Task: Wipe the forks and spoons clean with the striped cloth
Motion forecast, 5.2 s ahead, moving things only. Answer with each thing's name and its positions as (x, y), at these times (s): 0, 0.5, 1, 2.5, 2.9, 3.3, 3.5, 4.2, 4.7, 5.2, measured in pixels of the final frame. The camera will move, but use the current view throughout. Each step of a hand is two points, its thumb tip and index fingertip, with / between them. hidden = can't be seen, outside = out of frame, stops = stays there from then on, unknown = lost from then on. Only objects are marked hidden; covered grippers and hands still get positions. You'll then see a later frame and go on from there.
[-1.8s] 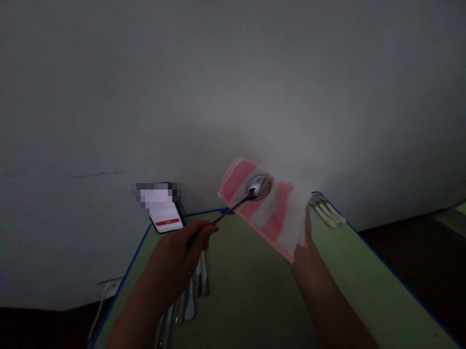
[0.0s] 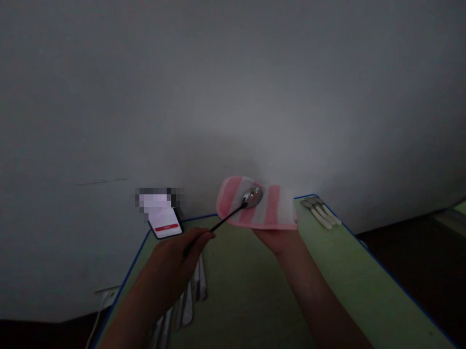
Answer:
long metal spoon: (229, 216) (230, 219) (224, 231) (257, 253) (255, 258) (255, 256) (255, 257) (256, 260) stops
pink and white striped cloth: (258, 205) (244, 202) (233, 208) (269, 233) (267, 234) (265, 234) (264, 235) (260, 235) (266, 236) (265, 237)
left hand: (213, 237)/(216, 237) (214, 239)/(220, 245) (218, 244)/(220, 271) (258, 269)/(262, 269) (257, 270)/(262, 278) (257, 270)/(260, 277) (256, 271)/(261, 278) (258, 273)/(264, 281) stops
right hand: (272, 186)/(266, 188) (257, 192)/(254, 193) (246, 195)/(241, 194) (277, 215)/(269, 219) unknown

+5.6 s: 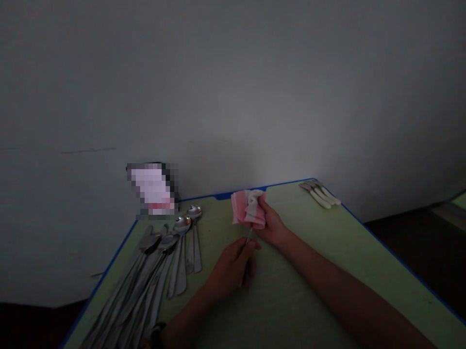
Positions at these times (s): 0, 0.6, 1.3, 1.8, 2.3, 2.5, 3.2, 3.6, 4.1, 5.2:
right hand: (258, 198)/(249, 200) (257, 198)/(248, 201) (258, 198)/(248, 201) (266, 196)/(254, 196) (266, 196)/(255, 196) (266, 196)/(254, 196) (266, 195)/(257, 197) (266, 195)/(257, 197) (267, 194)/(257, 200) (265, 196)/(251, 197)

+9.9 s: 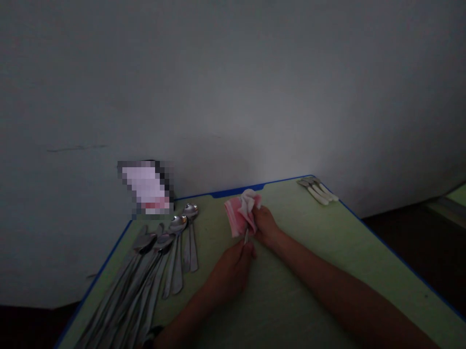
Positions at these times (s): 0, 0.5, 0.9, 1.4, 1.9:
long metal spoon: (246, 237) (249, 237) (244, 238) (248, 236) (258, 238)
pink and white striped cloth: (242, 213) (251, 207) (238, 216) (245, 209) (256, 203)
left hand: (251, 243)/(255, 258) (253, 243)/(255, 260) (250, 240)/(253, 256) (252, 244)/(254, 264) (258, 260)/(260, 278)
right hand: (248, 201)/(246, 211) (260, 194)/(250, 203) (241, 209)/(241, 215) (251, 199)/(248, 207) (266, 191)/(257, 200)

